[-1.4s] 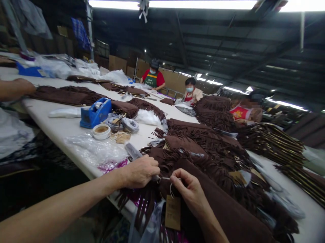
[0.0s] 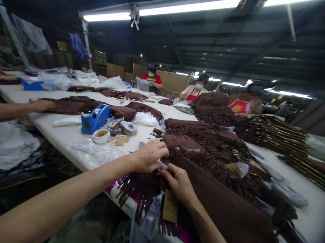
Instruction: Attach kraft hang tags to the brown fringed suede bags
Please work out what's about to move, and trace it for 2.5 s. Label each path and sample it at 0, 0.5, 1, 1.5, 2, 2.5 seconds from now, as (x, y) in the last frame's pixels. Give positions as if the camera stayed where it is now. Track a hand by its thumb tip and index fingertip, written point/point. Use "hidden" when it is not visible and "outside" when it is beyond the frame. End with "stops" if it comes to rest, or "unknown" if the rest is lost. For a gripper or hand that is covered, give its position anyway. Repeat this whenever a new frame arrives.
brown fringed suede bag: (213, 196) (210, 191) (195, 183) (197, 182) (198, 184) (198, 185)
kraft hang tag: (171, 206) (170, 207) (164, 197) (165, 195) (165, 197) (166, 198)
left hand: (161, 163)/(164, 161) (156, 172)/(158, 178) (151, 159)/(149, 163) (155, 168)/(155, 171) (157, 169)/(158, 170) (154, 166)/(153, 172)
right hand: (162, 170)/(167, 179) (161, 170)/(163, 173) (153, 167)/(155, 176) (156, 167)/(159, 177) stops

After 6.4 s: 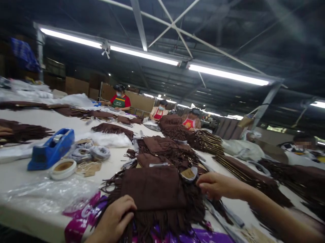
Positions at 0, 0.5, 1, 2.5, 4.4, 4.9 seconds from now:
brown fringed suede bag: (154, 190) (153, 190) (163, 159) (158, 197) stops
left hand: (130, 214)/(135, 216) (128, 213)/(138, 209) (136, 188)/(144, 180) (80, 205)/(92, 187) unknown
right hand: (200, 189)/(199, 192) (173, 175)/(170, 165) (189, 149)/(189, 150) (132, 232)/(128, 242) unknown

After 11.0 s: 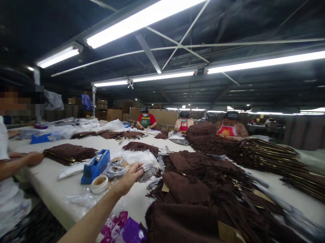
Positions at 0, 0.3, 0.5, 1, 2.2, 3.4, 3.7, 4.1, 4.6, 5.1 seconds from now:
brown fringed suede bag: hidden outside outside outside (198, 231) (190, 234) (193, 239) (193, 242) (194, 242) (193, 238)
coiled plastic-wrapped strap: (146, 173) (165, 235) (172, 241) (195, 232) outside outside outside outside outside outside
left hand: (143, 171)/(146, 167) (159, 207)/(165, 203) (170, 225)/(176, 217) (201, 237)/outside (209, 232)/outside outside outside outside outside outside

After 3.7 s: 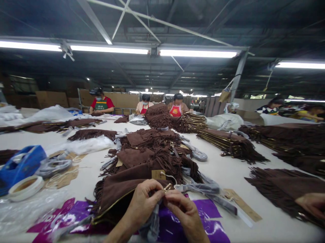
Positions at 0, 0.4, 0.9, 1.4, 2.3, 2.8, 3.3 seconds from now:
brown fringed suede bag: (129, 191) (131, 193) (133, 192) (133, 191) stops
coiled plastic-wrapped strap: (151, 223) (141, 218) (137, 214) (138, 215) (138, 218) (143, 224) hidden
left hand: (162, 192)/(164, 198) (164, 200)/(166, 209) (166, 202)/(165, 212) (165, 203)/(164, 212) (164, 201)/(166, 210) (109, 216)/(120, 207) (107, 212)/(112, 217)
right hand: (169, 204)/(167, 200) (171, 199)/(168, 200) (171, 200)/(169, 205) (172, 201)/(170, 205) (172, 206)/(165, 198) outside/(143, 228) (129, 205)/(123, 207)

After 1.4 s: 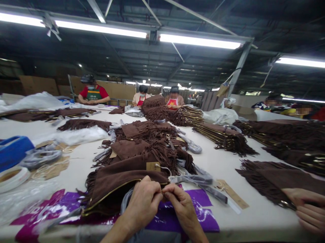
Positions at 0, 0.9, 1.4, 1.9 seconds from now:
coiled plastic-wrapped strap: (130, 206) (130, 209) (136, 214) hidden
left hand: (158, 194)/(158, 203) (157, 191)/(159, 200) (100, 208)/(112, 199) (97, 204)/(102, 209)
right hand: (165, 192)/(163, 196) (165, 197)/(159, 189) (136, 240)/(135, 217) (122, 196)/(116, 198)

